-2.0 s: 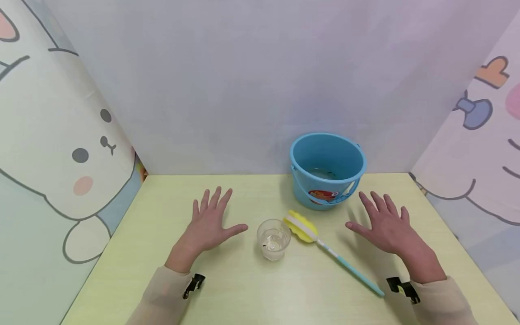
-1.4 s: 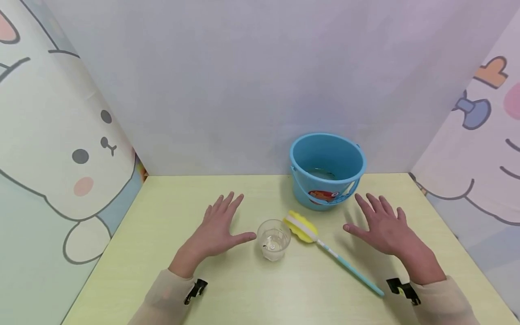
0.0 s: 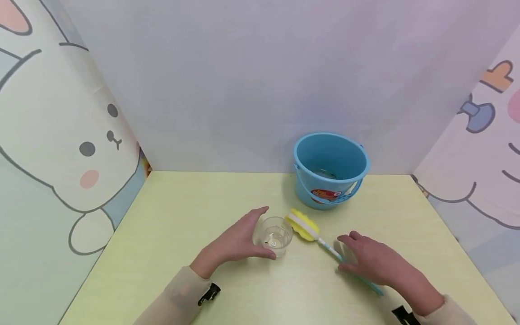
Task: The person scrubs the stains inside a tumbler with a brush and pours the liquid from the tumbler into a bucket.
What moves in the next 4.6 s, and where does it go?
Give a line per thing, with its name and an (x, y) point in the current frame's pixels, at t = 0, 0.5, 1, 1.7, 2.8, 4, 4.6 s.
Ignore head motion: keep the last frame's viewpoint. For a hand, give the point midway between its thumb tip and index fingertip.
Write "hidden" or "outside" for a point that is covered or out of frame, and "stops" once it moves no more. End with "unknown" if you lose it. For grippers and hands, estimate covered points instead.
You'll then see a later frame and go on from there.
yellow sponge brush with teal handle: (331, 251) (333, 249) (336, 240) (342, 221) (335, 211) (300, 204) (292, 205)
right hand: (341, 261) (349, 268) (355, 256) (367, 240) (367, 215) (315, 201) (305, 202)

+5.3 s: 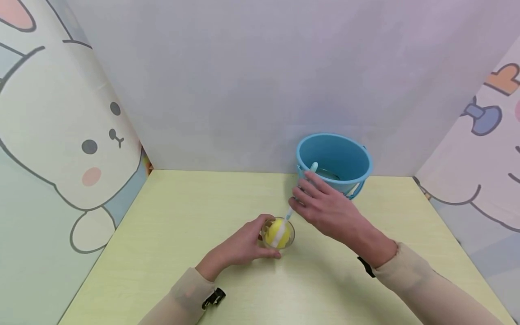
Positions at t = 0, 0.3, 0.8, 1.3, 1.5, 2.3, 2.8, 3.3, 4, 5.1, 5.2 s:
yellow sponge brush with teal handle: (292, 209) (293, 209) (298, 205) (305, 202) (302, 205) (298, 210) (303, 205) (302, 202) (297, 210) stops
right hand: (303, 208) (305, 208) (310, 203) (319, 197) (315, 202) (310, 208) (317, 203) (317, 199) (310, 208) stops

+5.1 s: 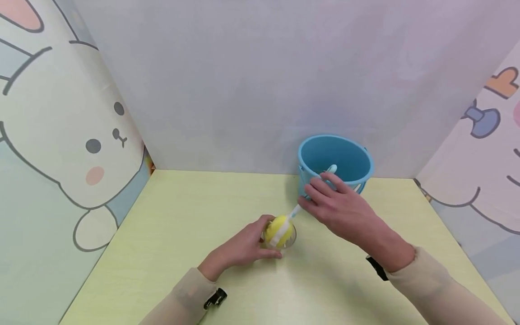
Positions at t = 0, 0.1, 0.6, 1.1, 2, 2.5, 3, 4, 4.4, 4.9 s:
yellow sponge brush with teal handle: (300, 207) (298, 208) (301, 210) (304, 206) (315, 200) (323, 207) (318, 209) (316, 205) (318, 209) (317, 215)
right hand: (313, 205) (311, 206) (314, 209) (318, 205) (332, 198) (346, 201) (335, 203) (335, 201) (339, 206) (338, 215)

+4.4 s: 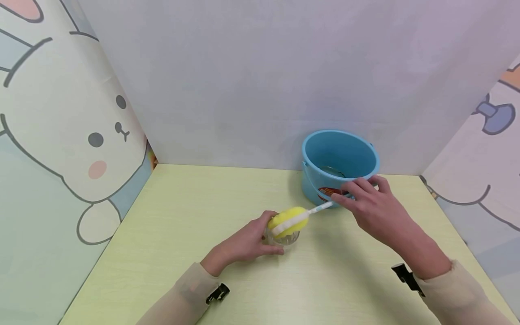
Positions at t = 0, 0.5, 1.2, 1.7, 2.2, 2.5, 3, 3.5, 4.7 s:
yellow sponge brush with teal handle: (323, 207) (321, 212) (322, 216) (321, 216) (322, 216) (323, 216) (329, 216) (334, 216) (347, 215)
right hand: (345, 204) (343, 213) (342, 219) (341, 220) (344, 220) (346, 219) (354, 219) (361, 220) (375, 220)

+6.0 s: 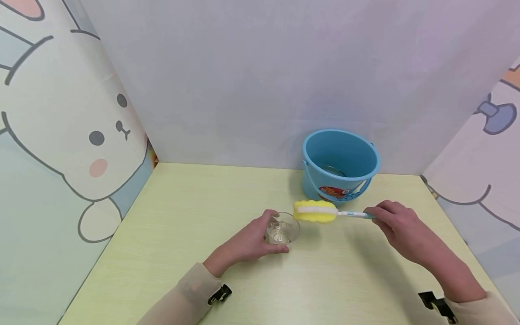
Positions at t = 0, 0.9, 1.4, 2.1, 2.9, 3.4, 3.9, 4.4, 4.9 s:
yellow sponge brush with teal handle: (349, 214) (347, 220) (343, 227) (343, 231) stops
right hand: (368, 223) (368, 231) (363, 237) (361, 242) (361, 224) (369, 202) (384, 175) (390, 153) (384, 150)

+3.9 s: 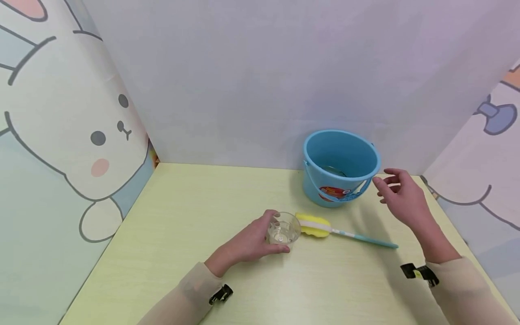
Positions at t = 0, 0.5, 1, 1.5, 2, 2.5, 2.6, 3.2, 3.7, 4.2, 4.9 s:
clear glass tumbler: (284, 231) (283, 231) (283, 231) (283, 231) (283, 232) (285, 231) (284, 228) (280, 200) (289, 167) (304, 145) (316, 141)
left hand: (285, 234) (285, 234) (285, 235) (285, 236) (285, 236) (287, 235) (287, 232) (283, 203) (294, 165) (306, 141) (321, 139)
right hand: (384, 175) (390, 153) (384, 151) (380, 156) stops

